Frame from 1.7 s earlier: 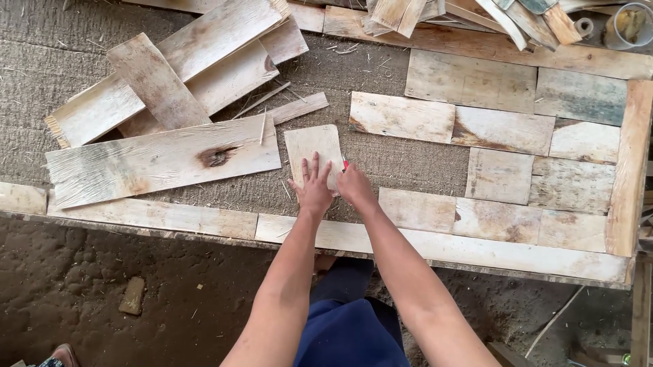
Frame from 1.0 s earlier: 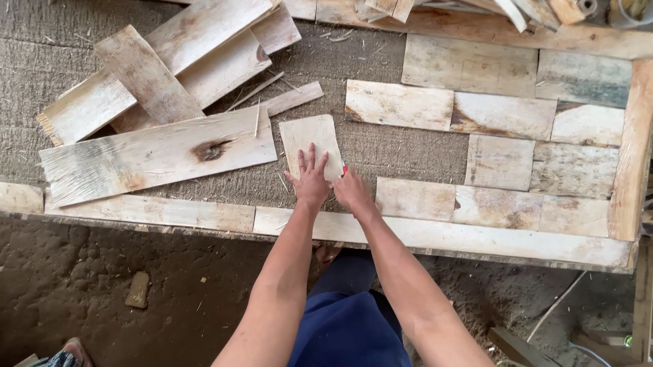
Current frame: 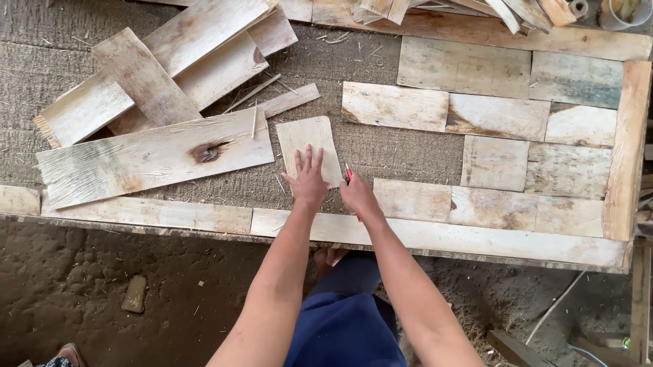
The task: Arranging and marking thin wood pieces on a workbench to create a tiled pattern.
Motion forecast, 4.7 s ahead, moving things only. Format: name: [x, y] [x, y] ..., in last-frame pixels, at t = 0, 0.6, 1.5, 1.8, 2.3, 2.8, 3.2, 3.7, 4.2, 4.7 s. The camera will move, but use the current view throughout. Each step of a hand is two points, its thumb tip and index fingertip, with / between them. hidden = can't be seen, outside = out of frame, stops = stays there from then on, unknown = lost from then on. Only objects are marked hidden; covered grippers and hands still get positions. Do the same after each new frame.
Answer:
red utility knife: [349, 176] [334, 126] [335, 133] [335, 141] [338, 140] [339, 157] [341, 168] [344, 177] [346, 187] [348, 195]
right hand: [341, 182]/[348, 185] [328, 135]/[339, 137] [330, 142]/[339, 145] [330, 151]/[339, 151] [331, 149]/[342, 152] [333, 166]/[343, 168] [335, 177]/[345, 177] [337, 186]/[347, 188] [340, 195]/[349, 196] [342, 203]/[350, 202]

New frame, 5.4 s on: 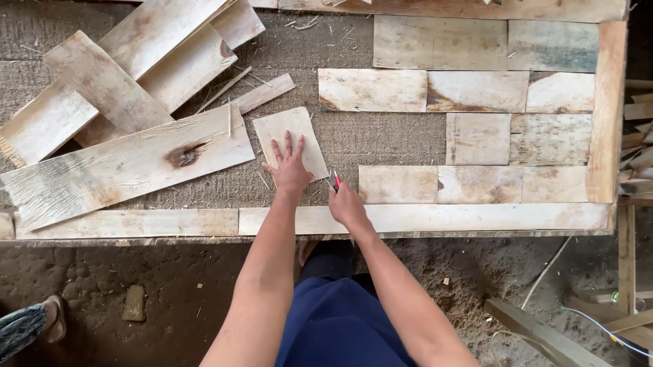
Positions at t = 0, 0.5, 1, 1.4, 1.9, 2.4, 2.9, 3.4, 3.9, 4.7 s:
red utility knife: [338, 181] [327, 168] [330, 181] [333, 190] [349, 201] [369, 172] [400, 167] [451, 157] [462, 153] [462, 150]
small pale rectangular wood tile: [291, 149] [289, 148] [289, 148] [290, 147] [292, 148] [294, 148] [326, 144] [402, 143] [413, 143] [412, 140]
left hand: [312, 176]/[302, 137] [311, 177]/[302, 137] [311, 177]/[302, 137] [313, 176]/[302, 136] [306, 152]/[293, 117] [300, 147]/[287, 104] [297, 121]/[291, 115] [365, 145]/[357, 131] [380, 147]/[374, 135] [379, 149]/[371, 132]
right hand: [330, 189]/[339, 192] [321, 175]/[330, 178] [325, 188]/[333, 191] [326, 201]/[333, 203] [337, 198]/[339, 212] [362, 166]/[358, 174] [384, 164]/[383, 165] [438, 161]/[438, 162] [449, 159]/[447, 156] [450, 155]/[448, 152]

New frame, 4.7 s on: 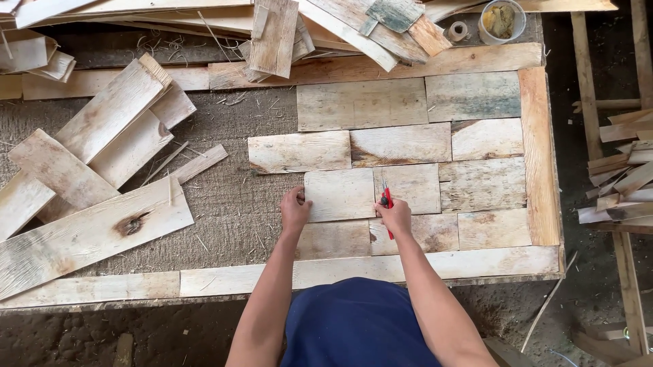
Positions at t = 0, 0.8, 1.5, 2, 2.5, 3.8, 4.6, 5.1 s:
red utility knife: [388, 202] [385, 198] [383, 199] [383, 200] [374, 197] [265, 231] [257, 229] [258, 225]
short pale wood splinter: [169, 189] [169, 189] [169, 189] [169, 189] [169, 189] [169, 189] [183, 182] [66, 135]
left hand: [310, 204]/[302, 188] [320, 223]/[303, 189] [318, 224]/[304, 190] [316, 217]/[305, 191] [279, 230]/[279, 224] [174, 262]/[170, 260] [181, 195]/[178, 196] [103, 188]/[93, 178]
right hand: [375, 207]/[376, 203] [378, 206]/[376, 204] [375, 207]/[375, 204] [376, 207]/[375, 205] [368, 205]/[367, 203] [264, 245]/[270, 224] [244, 244]/[266, 224] [250, 236]/[263, 234]

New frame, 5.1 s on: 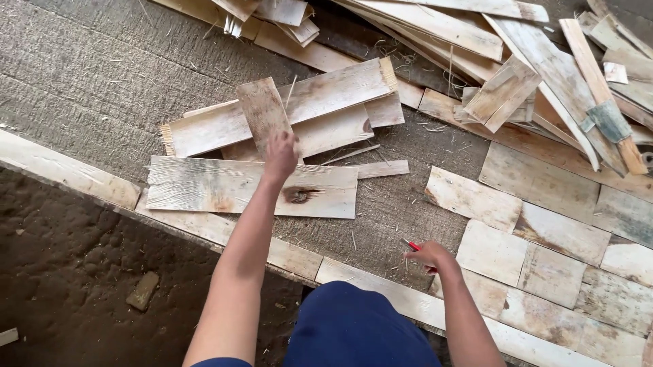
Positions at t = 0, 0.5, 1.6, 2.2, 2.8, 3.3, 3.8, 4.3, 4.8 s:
red utility knife: [416, 249] [416, 249] [388, 231] [386, 234] [389, 226] [392, 225] stops
long wood sheet with dark knot: [253, 188] [253, 188] [276, 206] [273, 209] [277, 205] stops
narrow flat wood strip: [380, 169] [380, 169] [380, 169] [366, 161] [348, 133] [331, 126] [300, 118] [380, 114] [394, 120]
short brown-stained wood sheet: [267, 119] [268, 121] [268, 126] [268, 126] [268, 126] [253, 114] [201, 102] stops
long wood sheet with frayed ends: [280, 106] [280, 106] [280, 106] [280, 106] [280, 106] [265, 101] [228, 83] stops
pale wood sheet with notched end: [324, 133] [324, 133] [324, 133] [324, 133] [319, 124] [302, 119] [251, 115] [257, 113] [257, 113]
pinkish-grey wood sheet: [384, 111] [384, 111] [384, 111] [384, 111] [384, 111] [371, 104] [360, 108] [338, 114] [331, 119]
short pale wood splinter: [290, 94] [237, 69] stops
left hand: [300, 155]/[298, 142] [297, 177]/[300, 163] [346, 187]/[343, 174] [351, 172]/[358, 157] [334, 139]/[341, 111] [309, 126]/[325, 111] [280, 121]/[292, 106] [383, 129]/[381, 88] [385, 111]/[402, 104]
right hand: [409, 256]/[414, 258] [408, 256]/[416, 258] [371, 232]/[376, 236] [370, 238]/[375, 239] [373, 229]/[380, 234] [377, 227]/[381, 230] [378, 226]/[383, 232] [378, 225]/[381, 226] [379, 224]/[383, 226]

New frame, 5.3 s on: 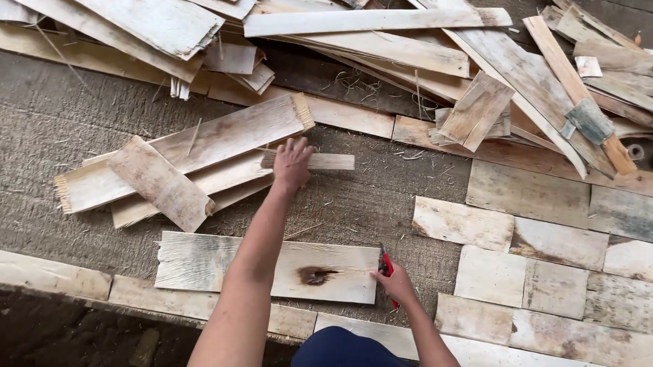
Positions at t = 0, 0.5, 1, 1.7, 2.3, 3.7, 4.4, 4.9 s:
red utility knife: [388, 268] [387, 269] [386, 272] [419, 284] [427, 276] [396, 302] [371, 295] [382, 278]
long wood sheet with dark knot: [267, 267] [266, 270] [265, 269] [295, 266] [306, 254] [304, 248] stops
narrow flat wood strip: [310, 161] [304, 148] [400, 66] [316, 235] [318, 237] [327, 256] [338, 258] [336, 248]
short brown-stained wood sheet: [160, 183] [125, 202] stops
pale wood sheet with notched end: [219, 177] [188, 186] stops
pinkish-grey wood sheet: [245, 190] [224, 185] [236, 176] stops
long thin wood sliver: hidden hidden [394, 108] [402, 123] stops
left hand: [301, 168]/[315, 149] [291, 168]/[291, 156] [385, 92]/[385, 85] [303, 259]/[303, 248] [305, 261]/[306, 259] [323, 265]/[319, 260] [328, 256]/[327, 254] [322, 249]/[321, 249]
right hand: [371, 273]/[380, 277] [371, 278]/[376, 277] [372, 276]/[377, 277] [401, 280]/[407, 279] [413, 273]/[415, 270] [381, 304]/[382, 299] [353, 297]/[356, 289] [370, 267]/[365, 269]

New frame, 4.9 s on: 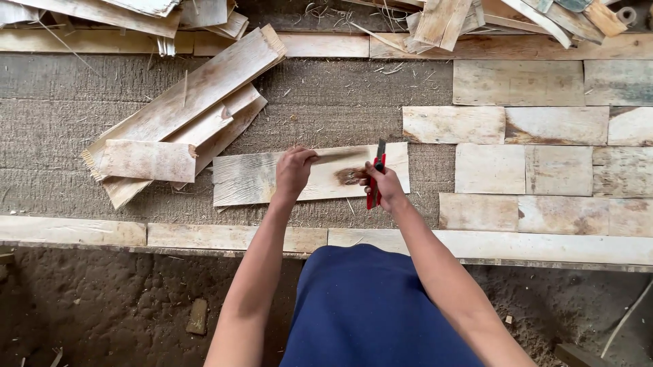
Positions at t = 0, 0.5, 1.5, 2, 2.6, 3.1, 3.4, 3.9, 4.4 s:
red utility knife: [377, 171] [371, 181] [362, 188] [366, 186] [360, 196] [356, 193] [357, 192] [360, 192] [384, 190]
narrow flat wood strip: [332, 155] [331, 170] [329, 176] [315, 194] [332, 176] [333, 172] [334, 171] [334, 171] [325, 172]
left hand: [319, 157]/[318, 158] [330, 170]/[326, 169] [312, 161]/[311, 147] [322, 191]/[325, 190] [328, 171]/[323, 168] [331, 176]/[323, 154] [330, 179]/[327, 154] [326, 172]/[340, 160] [320, 174]/[321, 169]
right hand: [363, 162]/[361, 168] [354, 179]/[356, 183] [348, 195]/[351, 190] [349, 193]/[352, 189] [346, 204]/[348, 200] [343, 201]/[345, 198] [343, 201]/[345, 198] [349, 199]/[350, 194] [368, 180]/[371, 182]

